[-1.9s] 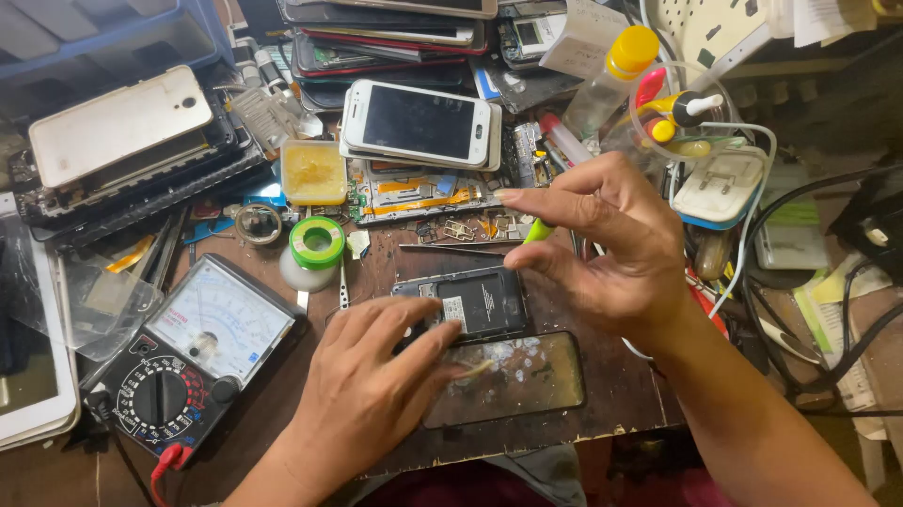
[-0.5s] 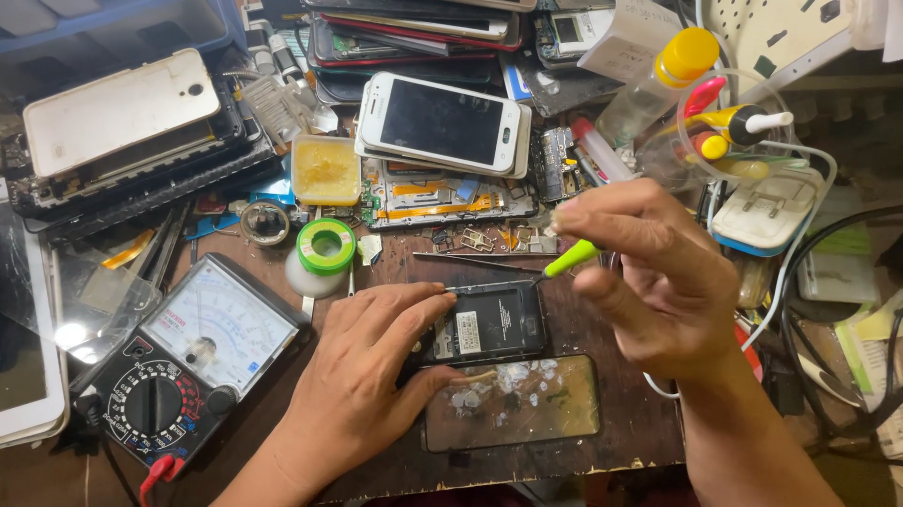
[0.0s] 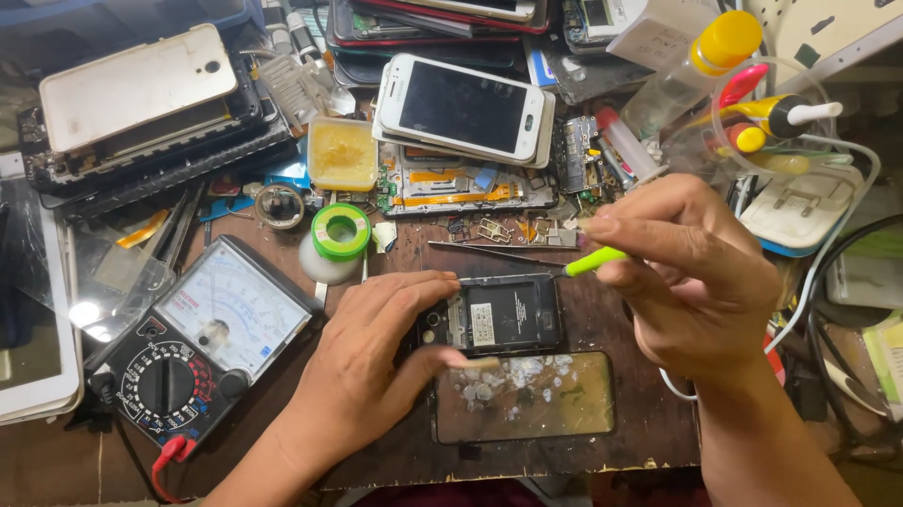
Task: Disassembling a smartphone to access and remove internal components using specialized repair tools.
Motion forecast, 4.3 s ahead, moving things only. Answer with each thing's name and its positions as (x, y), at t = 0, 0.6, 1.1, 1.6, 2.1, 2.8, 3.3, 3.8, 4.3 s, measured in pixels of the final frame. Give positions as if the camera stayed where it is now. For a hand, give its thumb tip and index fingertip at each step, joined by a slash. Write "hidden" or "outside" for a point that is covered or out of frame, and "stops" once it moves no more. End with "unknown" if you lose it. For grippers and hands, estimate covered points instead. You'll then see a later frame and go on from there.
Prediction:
lime green precision screwdriver: (594, 261) (597, 248) (600, 252) (598, 250) (603, 257) (601, 252) (606, 239) (601, 244) (606, 251)
left hand: (467, 352)/(452, 290) (476, 383)/(466, 288) (479, 387)/(466, 289) (474, 373)/(455, 284) (506, 361)/(485, 285) (516, 349)/(479, 273) (497, 361)/(461, 275) (490, 369)/(449, 256) (488, 369)/(446, 248)
right hand: (600, 266)/(603, 230) (593, 274)/(605, 203) (596, 281)/(609, 213) (622, 246)/(607, 201) (606, 286)/(599, 223) (600, 272)/(604, 216) (621, 243)/(656, 206) (616, 258)/(632, 227) (620, 268)/(638, 235)

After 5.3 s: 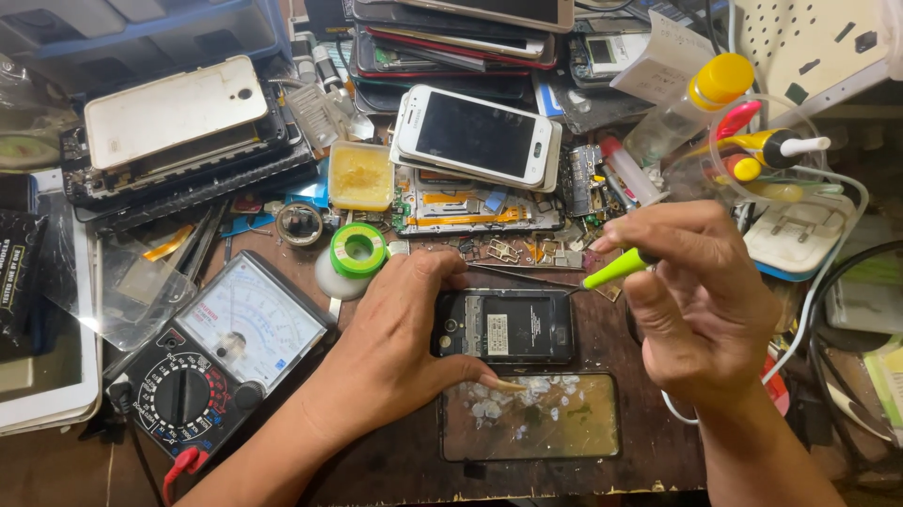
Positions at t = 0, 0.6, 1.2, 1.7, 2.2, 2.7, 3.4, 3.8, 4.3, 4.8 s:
lime green precision screwdriver: (617, 266) (613, 267) (615, 261) (612, 261) (643, 245) (619, 254) (612, 271) (616, 256) (614, 269) (617, 253)
right hand: (637, 280)/(626, 239) (641, 269)/(634, 228) (640, 274)/(629, 227) (617, 268)/(626, 224) (645, 244)/(685, 182) (609, 264)/(640, 205) (615, 277)/(629, 237) (649, 253)/(638, 217) (621, 289)/(631, 245) (643, 256)/(634, 216)

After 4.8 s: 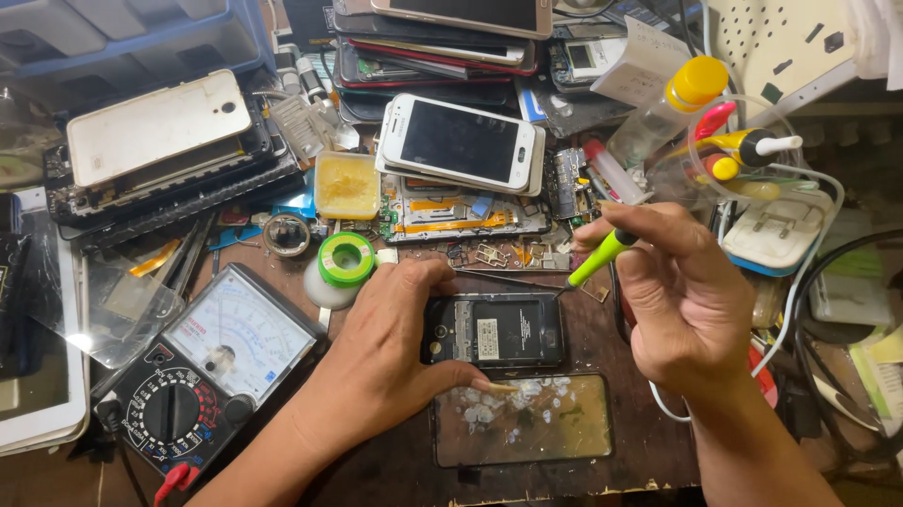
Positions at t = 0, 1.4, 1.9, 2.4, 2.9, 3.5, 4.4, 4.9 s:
lime green precision screwdriver: (600, 255) (562, 265) (513, 292) (504, 275) (522, 271) (519, 285) (518, 266) (513, 281)
right hand: (624, 257)/(614, 218) (564, 279)/(599, 241) (516, 329)/(524, 278) (521, 274)/(495, 251) (524, 293)/(510, 245) (539, 291)/(522, 266) (547, 264)/(515, 233) (526, 299)/(516, 262)

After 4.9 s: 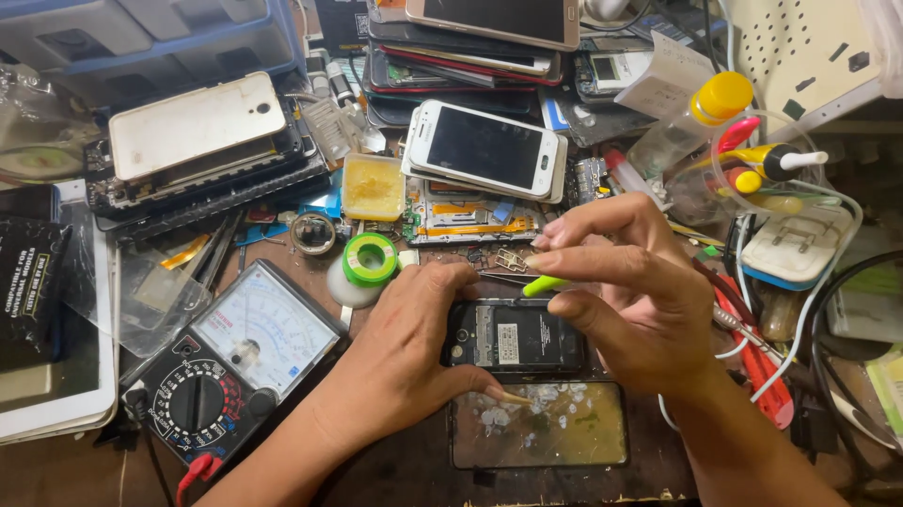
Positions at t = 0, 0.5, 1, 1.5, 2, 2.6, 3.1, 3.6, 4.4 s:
lime green precision screwdriver: (543, 284) (546, 277) (549, 276) (548, 282) (549, 274) (548, 280) (549, 271) (551, 268) (547, 280)
right hand: (555, 302)/(546, 265) (567, 274)/(548, 245) (576, 273)/(541, 245) (549, 303)/(547, 262) (573, 267)/(548, 233) (553, 305)/(545, 254) (572, 267)/(545, 228) (568, 280)/(544, 231) (546, 292)/(540, 255)

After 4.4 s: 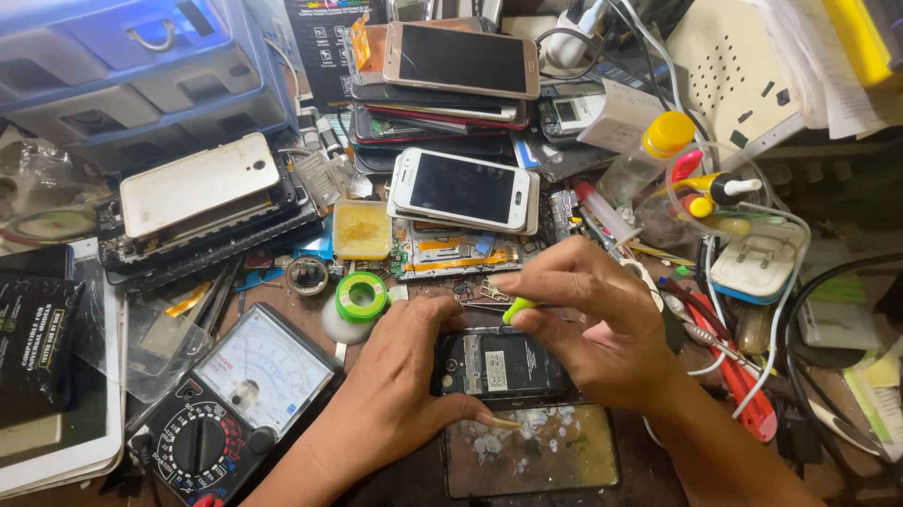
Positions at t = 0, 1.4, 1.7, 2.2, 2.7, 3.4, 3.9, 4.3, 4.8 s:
lime green precision screwdriver: (518, 308) (519, 297) (518, 290) (563, 267) (613, 315) (606, 346) (589, 366) (603, 373) (599, 354)
left hand: (497, 419)/(461, 315) (498, 419)/(461, 314) (497, 418)/(461, 316) (495, 416)/(460, 314) (487, 398)/(453, 308) stops
right hand: (518, 320)/(509, 286) (523, 305)/(513, 264) (515, 306)/(510, 248) (554, 284)/(578, 231) (607, 328)/(629, 277) (597, 354)/(618, 321) (596, 420)/(611, 369) (612, 427)/(609, 403) (591, 375)/(596, 332)

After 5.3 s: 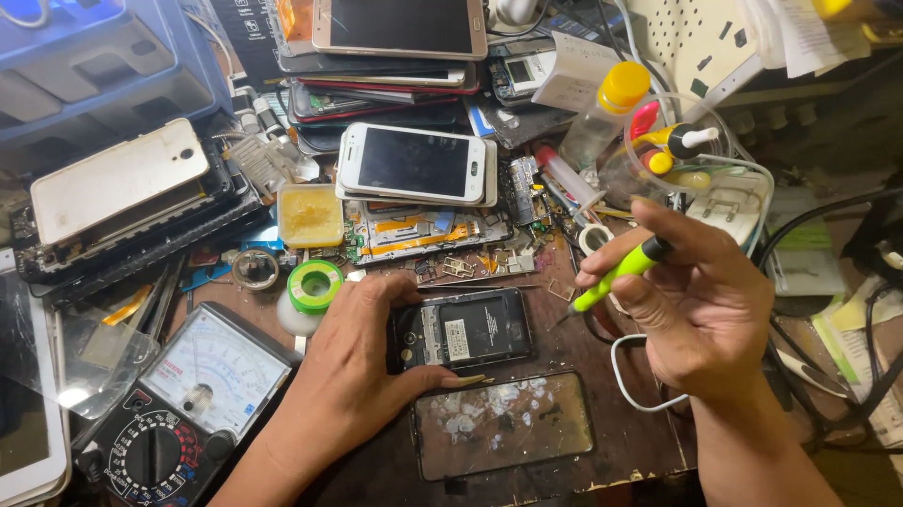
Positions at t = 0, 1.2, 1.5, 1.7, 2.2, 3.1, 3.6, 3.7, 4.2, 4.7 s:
black smartphone with back cover removed: (463, 332) (456, 347) (459, 346) (451, 341) (411, 302) (439, 337) (441, 335) (439, 335) (433, 335) (432, 334)
lime green precision screwdriver: (618, 273) (597, 266) (551, 286) (523, 298) (511, 320) (554, 238) (556, 275) (550, 279) (544, 258) (535, 261)
left hand: (456, 381)/(414, 292) (447, 386)/(418, 316) (433, 384)/(421, 311) (431, 378)/(413, 309) (394, 312)/(400, 276) (455, 345)/(446, 292) (463, 379)/(459, 292) (459, 378)/(460, 290) (451, 375)/(442, 292) (451, 373)/(419, 326)
right hand: (621, 288)/(639, 209) (585, 277)/(585, 238) (478, 342)/(459, 280) (486, 323)/(462, 274) (457, 338)/(467, 277) (535, 246)/(504, 215) (551, 290)/(528, 234) (546, 293)/(526, 235) (524, 272)/(554, 213) (521, 273)/(539, 229)

